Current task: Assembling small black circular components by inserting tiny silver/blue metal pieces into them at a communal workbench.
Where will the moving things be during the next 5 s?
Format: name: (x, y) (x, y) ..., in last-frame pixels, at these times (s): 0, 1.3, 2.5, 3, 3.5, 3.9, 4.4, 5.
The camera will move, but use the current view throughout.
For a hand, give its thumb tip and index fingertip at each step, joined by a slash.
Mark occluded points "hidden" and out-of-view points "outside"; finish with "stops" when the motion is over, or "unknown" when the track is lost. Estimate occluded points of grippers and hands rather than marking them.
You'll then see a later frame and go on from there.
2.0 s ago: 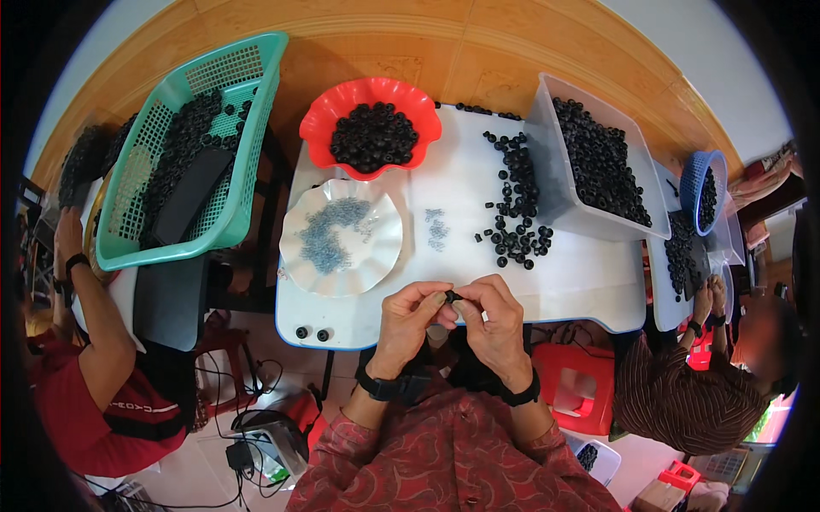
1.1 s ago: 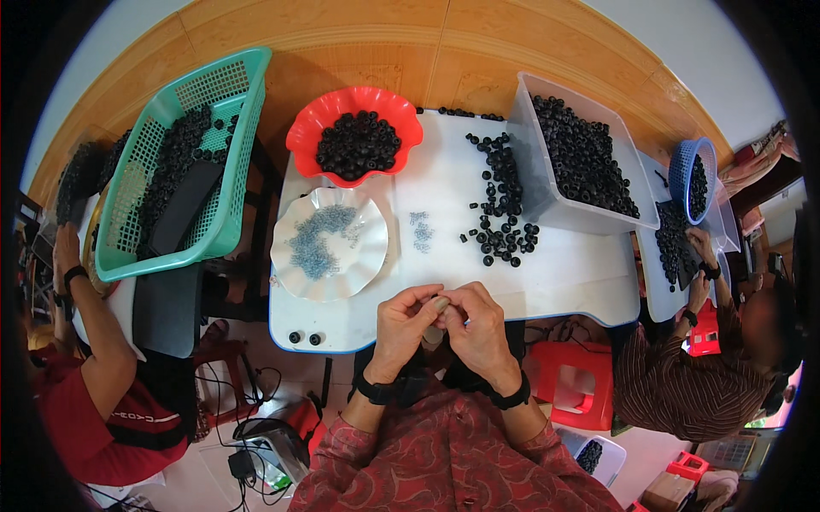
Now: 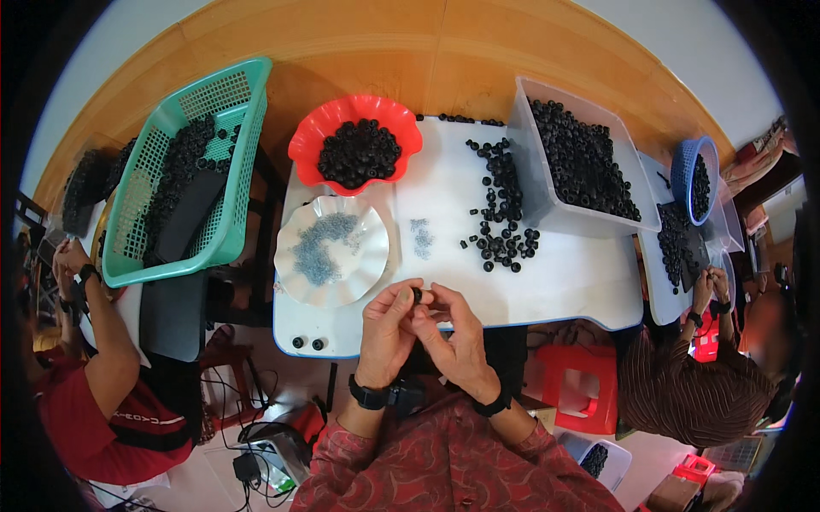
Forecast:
left hand: (407, 290)/(420, 284) (421, 263)/(413, 250) (425, 269)/(424, 260) (429, 265)/(424, 262) (432, 277)/(431, 278) (449, 278)/(446, 280) (449, 278)/(446, 278) (448, 286)/(457, 269)
right hand: (415, 322)/(434, 288) (460, 287)/(464, 277) (459, 289)/(463, 278) (459, 289)/(462, 278) (460, 290)/(459, 281) (456, 291)/(458, 279) (461, 287)/(464, 284) (464, 286)/(464, 286)

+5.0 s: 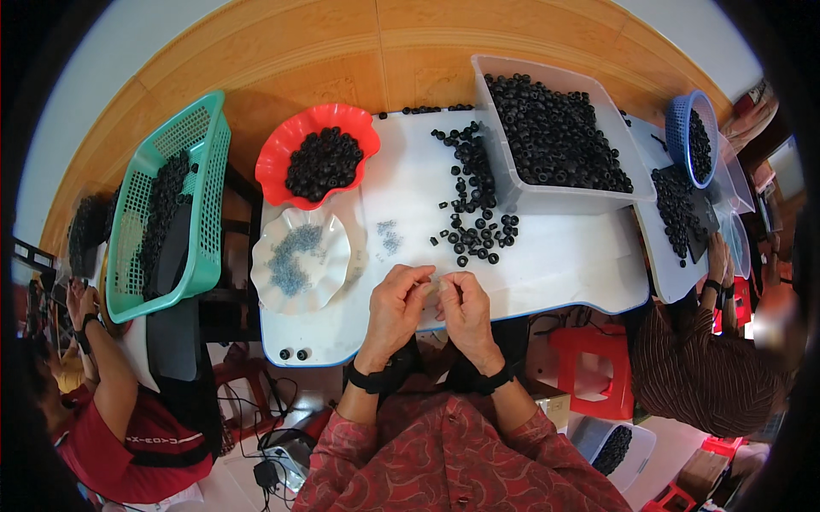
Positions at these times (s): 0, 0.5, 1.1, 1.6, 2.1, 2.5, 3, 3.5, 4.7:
black plastic ring: (463, 261) (463, 261) (463, 261) (463, 261) (454, 269) (447, 276) (437, 285) (426, 293) (421, 300)
left hand: (424, 286)/(431, 268) (428, 286)/(429, 282) (435, 287)/(432, 279) (421, 272)/(418, 270) (462, 271)/(466, 257) (458, 275)/(458, 261) (434, 294)/(437, 272) (420, 299)/(424, 281) (412, 297)/(425, 290)
right hand: (442, 284)/(443, 284) (440, 292)/(441, 287) (463, 283)/(458, 274) (480, 283)/(479, 274) (483, 281)/(481, 274) (482, 282)/(480, 272) (477, 282)/(476, 274) (448, 301)/(444, 292) (433, 300)/(431, 298)

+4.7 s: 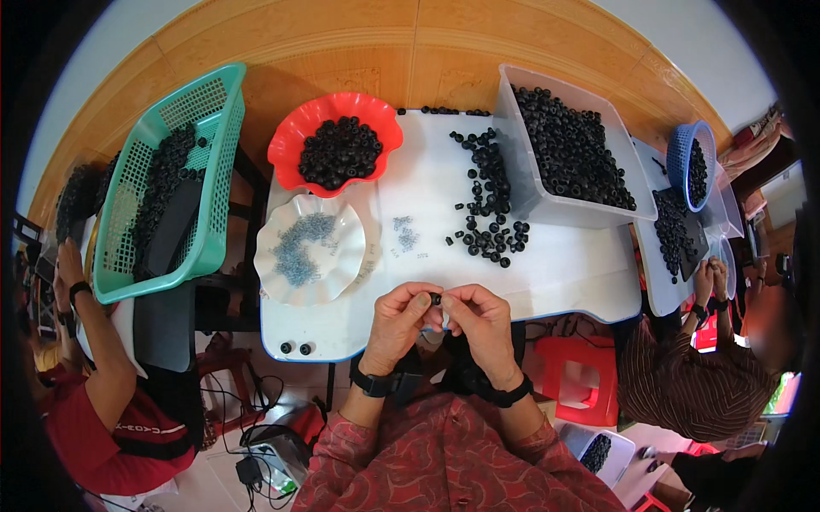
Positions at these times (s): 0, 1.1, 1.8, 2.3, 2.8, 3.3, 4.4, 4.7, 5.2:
small black plastic insert: hidden hidden hidden (464, 274) (453, 285) (441, 289) (440, 286) (434, 293) (436, 294)
right hand: (446, 299)/(443, 297) (481, 272)/(483, 266) (486, 260)/(489, 255) (471, 279)/(474, 271) (457, 290)/(463, 283) (448, 297)/(449, 288) (445, 291)/(442, 280) (440, 298)/(437, 288) (439, 300)/(436, 289)

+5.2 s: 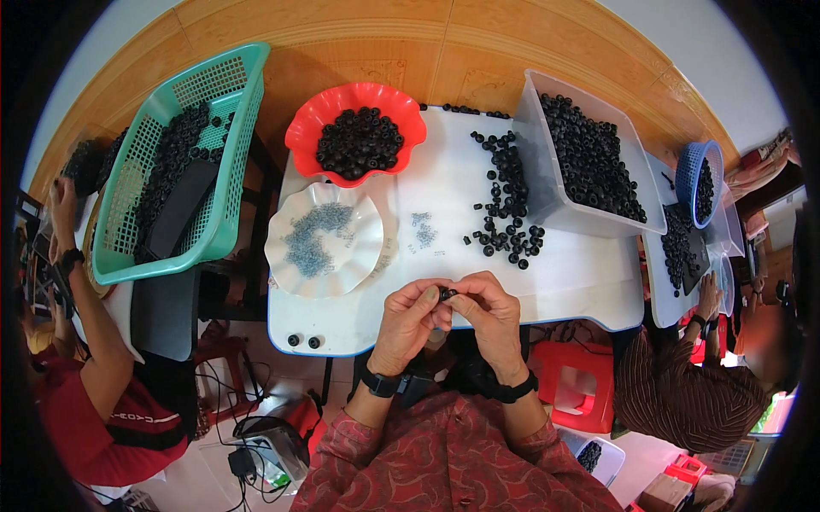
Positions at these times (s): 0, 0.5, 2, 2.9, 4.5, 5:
black plastic ring: (443, 293) (445, 294) hidden hidden (439, 303) (404, 250)
left hand: (431, 290)/(448, 283) (434, 291)/(448, 282) (454, 298)/(462, 286) (451, 297)/(458, 284) (426, 302)/(443, 290) (393, 240)/(408, 236)
right hand: (455, 299)/(453, 288) (455, 299)/(456, 289) (465, 303)/(469, 296) (463, 305)/(464, 294) (413, 322)/(441, 286) (463, 290)/(477, 273)

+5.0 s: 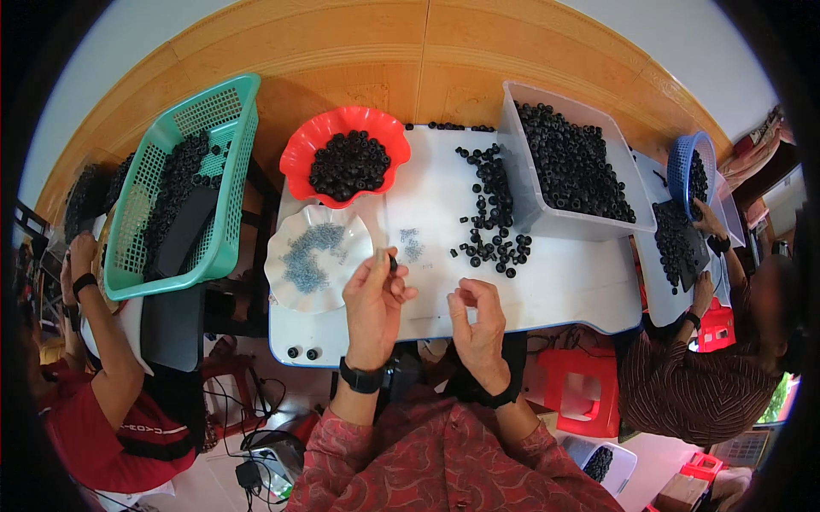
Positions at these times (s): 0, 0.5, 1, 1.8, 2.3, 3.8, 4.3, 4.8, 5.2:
black plastic ring: (475, 261) (475, 261) (475, 261) (475, 261) (475, 261) (453, 285) (435, 294) stops
left hand: (381, 255)/(396, 251) (354, 189)/(369, 193) (354, 199)/(365, 194) (427, 273)/(424, 265) (429, 277)/(424, 273) (451, 294)/(452, 277) (426, 296)/(435, 282) stops

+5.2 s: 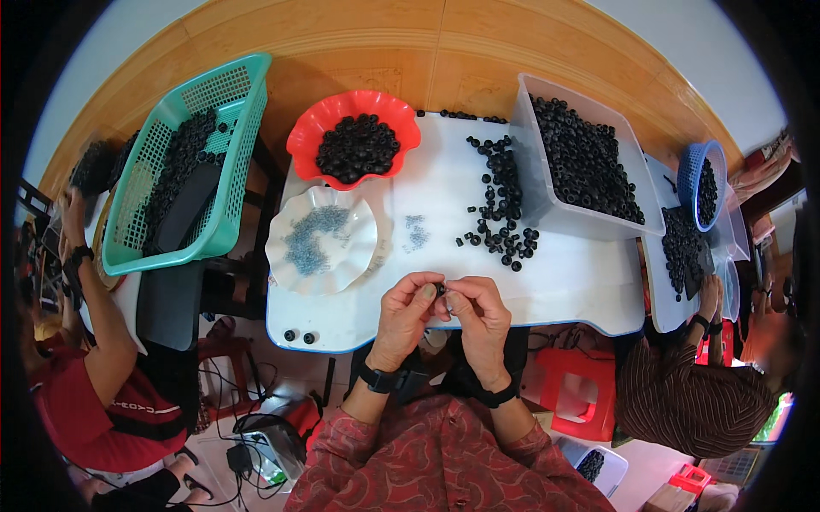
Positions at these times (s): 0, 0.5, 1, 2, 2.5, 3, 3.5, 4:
small black plastic insert: (459, 241) (459, 241) (459, 241) (461, 252) (463, 256) (455, 267) (453, 275) (450, 284)
right hand: (454, 296)/(451, 286) (449, 300)/(450, 291) (450, 297)/(448, 289) (473, 267)/(462, 243) (467, 266)/(463, 249) (462, 273)/(465, 266) (460, 276)/(456, 262) (456, 289)/(452, 275)

